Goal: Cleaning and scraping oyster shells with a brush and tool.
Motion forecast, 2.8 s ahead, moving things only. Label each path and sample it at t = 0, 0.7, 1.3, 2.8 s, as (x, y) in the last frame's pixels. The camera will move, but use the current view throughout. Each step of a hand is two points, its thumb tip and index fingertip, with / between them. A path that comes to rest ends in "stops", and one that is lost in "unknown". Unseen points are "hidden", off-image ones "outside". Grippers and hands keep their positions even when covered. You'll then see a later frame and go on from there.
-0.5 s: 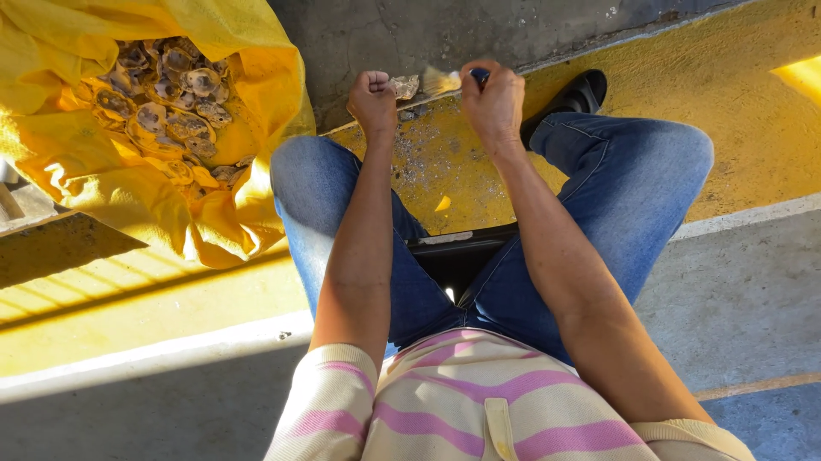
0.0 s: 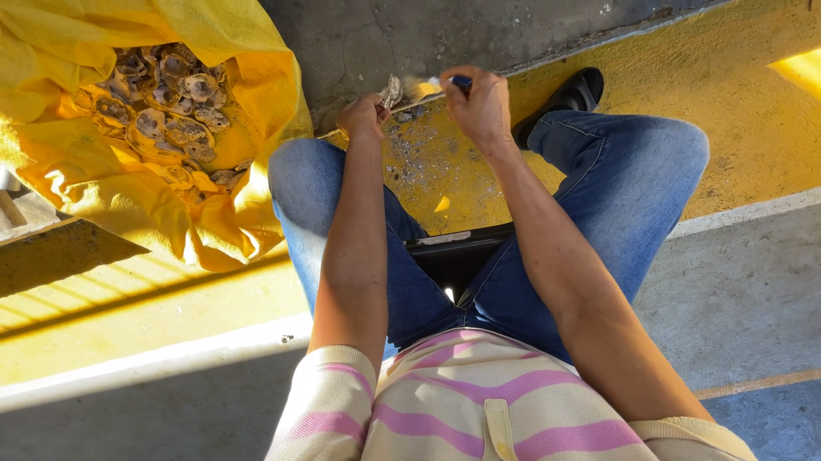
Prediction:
brush with dark blue handle and yellow bristles: (440, 83) (435, 100) (445, 77) (452, 81)
left hand: (378, 94)/(374, 94) (386, 94)/(387, 95) (382, 94)/(386, 97) outside

